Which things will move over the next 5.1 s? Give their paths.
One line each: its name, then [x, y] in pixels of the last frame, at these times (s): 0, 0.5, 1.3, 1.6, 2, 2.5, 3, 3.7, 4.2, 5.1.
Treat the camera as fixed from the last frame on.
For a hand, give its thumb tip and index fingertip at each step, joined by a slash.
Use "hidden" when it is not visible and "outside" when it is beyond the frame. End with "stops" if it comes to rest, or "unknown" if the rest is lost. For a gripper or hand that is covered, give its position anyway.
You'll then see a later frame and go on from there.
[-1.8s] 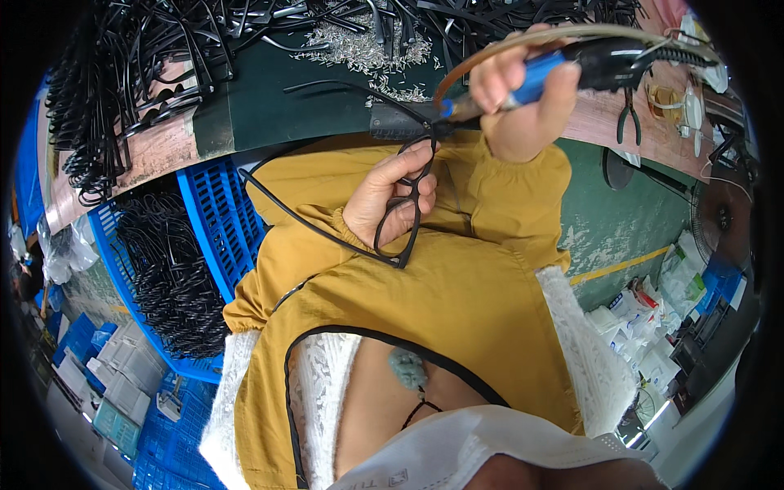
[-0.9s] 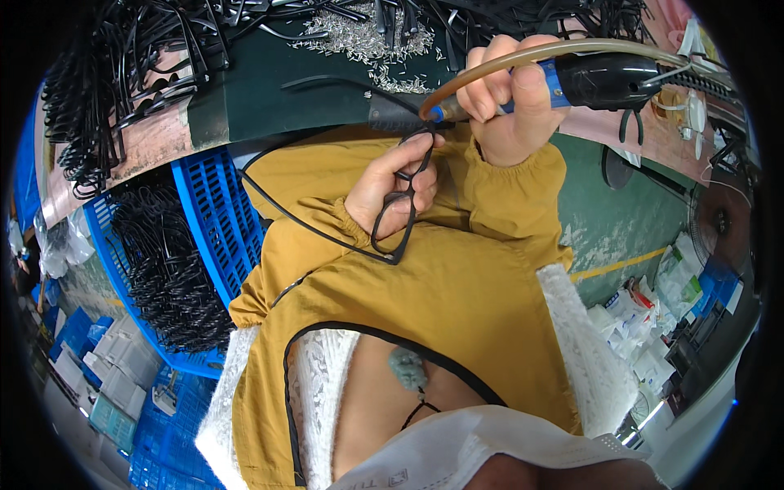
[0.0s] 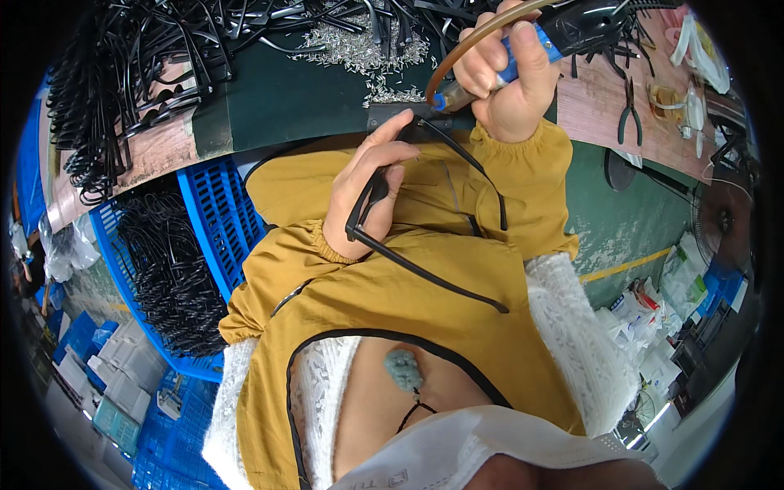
blue and black electric screwdriver: [539, 47] [506, 33] [592, 51] [572, 33] [590, 46] stops
black eyeglass frame: [377, 179] [375, 186] [169, 100] [169, 100] hidden hidden hidden hidden hidden hidden
black temple arm: hidden hidden hidden hidden hidden hidden hidden hidden [585, 57] [523, 67]
left hand: [398, 158]/[414, 149] [397, 165]/[406, 151] [139, 188]/[121, 180] [115, 135]/[94, 124] [179, 43]/[162, 37] unknown
right hand: [529, 2]/outside [500, 8]/outside [599, 30]/[584, 27] [555, 52]/[551, 24] [551, 67]/[545, 49] [634, 54]/[630, 41] [632, 59]/[627, 59] [566, 94]/[567, 90] [573, 74]/[572, 82] [438, 111]/[434, 110]

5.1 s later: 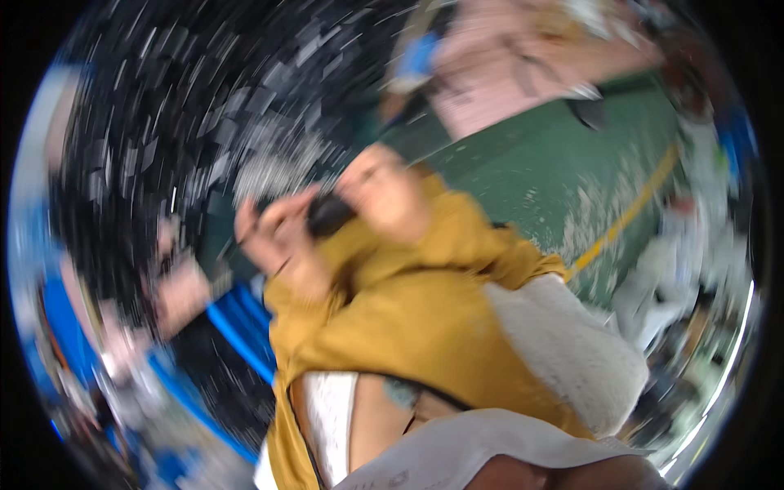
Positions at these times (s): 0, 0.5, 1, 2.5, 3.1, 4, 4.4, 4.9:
blue and black electric screwdriver: [419, 55] [419, 55] [419, 55] [419, 55] [423, 59] [377, 135] [364, 136] [365, 140]
black eyeglass frame: [279, 239] [341, 254] [274, 255] [344, 257] [318, 244] [366, 254] stops
black temple arm: [399, 106] [365, 144] [337, 209] [357, 267] [343, 337] [346, 271] stops
black temple arm: hidden hidden hidden [332, 164] [230, 199] [292, 202] [293, 201] [295, 196]
left hand: [290, 217]/[246, 197] [369, 239]/[322, 226] [269, 241]/[260, 229] [341, 229]/[367, 213] [297, 215]/[314, 185] [354, 218]/[364, 215] [353, 213]/[370, 210] [352, 212]/[372, 211]
right hand: [350, 185]/[348, 185] [337, 172]/[335, 162] [325, 212]/[294, 196] [332, 190]/[326, 184] [415, 14]/[380, 8] [337, 147]/[345, 128] [322, 157]/[340, 141] [333, 158]/[335, 144]

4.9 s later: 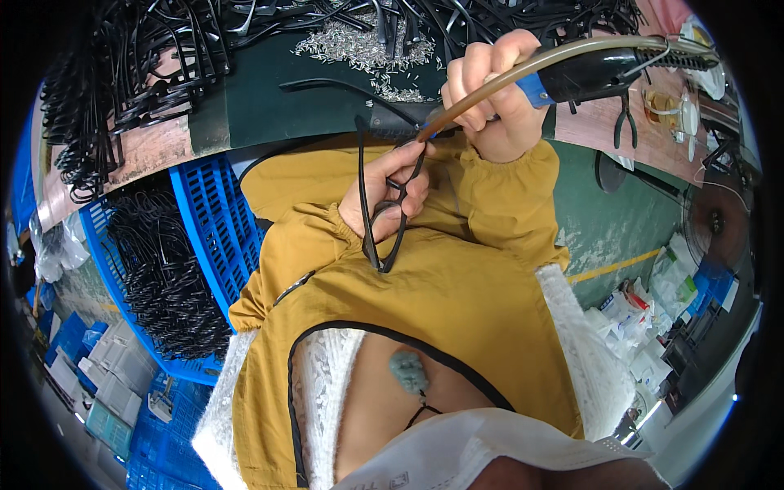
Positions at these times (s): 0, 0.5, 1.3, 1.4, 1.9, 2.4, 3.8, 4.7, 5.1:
blue and black electric screwdriver: [533, 86] [562, 32] [514, 44] [516, 46] [508, 34] [549, 91] [588, 38] [581, 28] [573, 27]
black eyeglass frame: [401, 194] [344, 125] [382, 198] [383, 197] [377, 201] [399, 185] hidden hidden hidden
black temple arm: [364, 196] [394, 179] [454, 149] [454, 150] [458, 159] [480, 156] hidden hidden hidden
black temple arm: [353, 88] [381, 153] [437, 292] [440, 290] [438, 293] [462, 250] hidden hidden hidden
left hand: [409, 139]/[431, 150] [353, 136]/[354, 72] [387, 186]/[410, 169] [388, 186]/[409, 166] [380, 183]/[406, 159] [397, 183]/[410, 159] unknown
right hand: [501, 77]/[500, 64] outside [476, 15]/outside [479, 16]/outside [468, 10]/[482, 6] [527, 90]/[511, 61] [584, 40]/[576, 38] [576, 28]/[568, 23] [574, 17]/[563, 10]

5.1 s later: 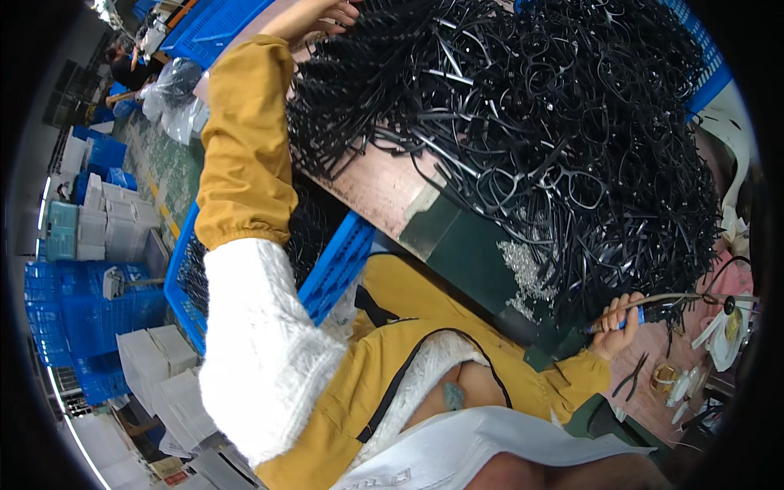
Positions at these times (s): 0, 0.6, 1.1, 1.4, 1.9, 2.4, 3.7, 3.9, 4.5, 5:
blue and black electric screwdriver: [631, 316] [631, 336] stops
black temple arm: hidden hidden hidden hidden hidden hidden hidden [621, 342] [559, 309] [575, 338]
left hand: outside [306, 91]/[296, 86] [610, 117]/[622, 113] [600, 67]/[597, 61] [471, 139]/[468, 88] [475, 139]/[483, 109] [536, 120]/[515, 122] [499, 84]/[489, 76] [558, 63]/[539, 76] [558, 154]/[563, 171]
right hand: [637, 308]/[635, 300] [627, 304]/[635, 297] [629, 300]/[634, 295] [644, 321]/[651, 317] [636, 305]/[639, 295] [635, 302]/[638, 295] [665, 322]/[667, 319] [649, 328]/[648, 326] [549, 312]/[536, 312] [569, 332]/[554, 325]

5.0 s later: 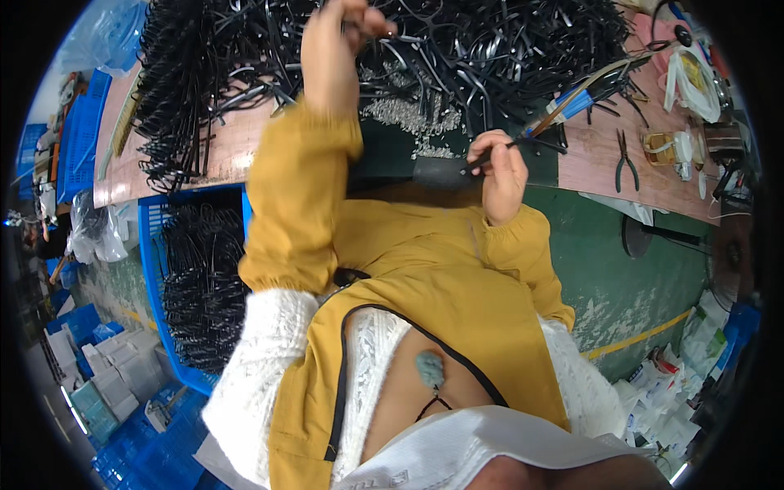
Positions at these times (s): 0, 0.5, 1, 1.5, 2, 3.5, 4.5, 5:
blue and black electric screwdriver: [576, 102] [576, 102] [576, 102] [576, 102] [576, 102] [575, 101] [518, 140] [531, 113]
black eyeglass frame: [374, 31] [307, 105] [394, 209] [392, 202] [350, 173] [426, 194] [434, 227] [433, 230]
black temple arm: [512, 145] [503, 126] [479, 143] [465, 152] [439, 194] [417, 299] [352, 246] [377, 231]
black temple arm: hidden hidden hidden hidden [414, 116] [400, 126] [400, 147] [400, 142]
left hand: outside/[349, 5] [282, 97]/[299, 93] [419, 211]/[396, 179] [412, 199]/[393, 171] [326, 145]/[363, 150] [426, 154]/[435, 139] [441, 189]/[454, 193] [435, 184]/[459, 195]
right hand: [498, 143]/[478, 146] [495, 118]/[471, 120] [442, 154]/[444, 147] [436, 167]/[430, 154] [411, 101]/[393, 99] [609, 100]/[594, 85] [515, 129]/[507, 115] [528, 84]/[514, 91]

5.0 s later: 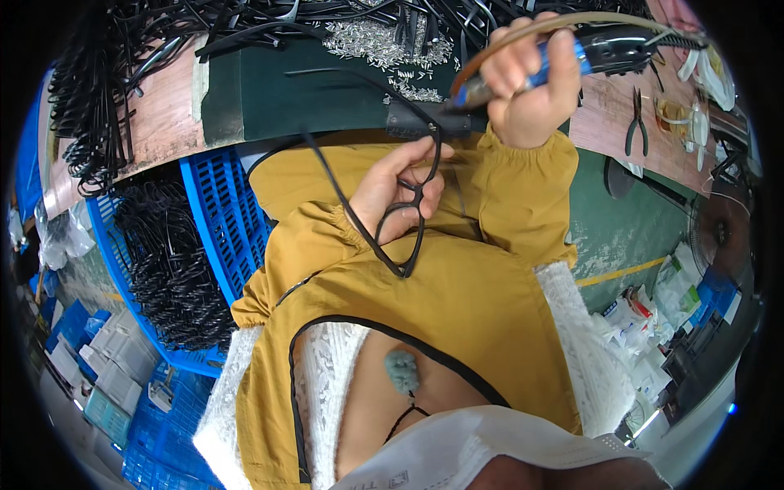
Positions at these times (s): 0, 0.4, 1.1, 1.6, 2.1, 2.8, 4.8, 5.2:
blue and black electric screwdriver: [564, 59] [567, 46] [553, 54] [553, 49] [557, 58] [538, 48] [619, 76] [619, 76]
black eyeglass frame: [416, 196] [377, 149] [398, 191] [394, 189] [410, 192] [418, 198] hidden hidden
black temple arm: [343, 202] [388, 191] [475, 172] [478, 172] [483, 168] [475, 157] hidden hidden
black temple arm: [368, 81] [439, 215] [448, 286] [446, 283] [463, 280] [467, 290] hidden hidden
black temple arm: hidden hidden hidden hidden hidden hidden [610, 132] [549, 115]
left hand: [417, 136]/[449, 150] [412, 132]/[410, 113] [405, 178]/[425, 153] [404, 170]/[423, 152] [409, 177]/[437, 153] [411, 178]/[435, 155] unknown
right hand: [569, 23]/[546, 26] [573, 13]/[548, 18] [529, 16]/[521, 13] outside [531, 10]/[527, 2] [507, 18]/[505, 10] [619, 140]/[621, 132] [487, 102]/[485, 93]

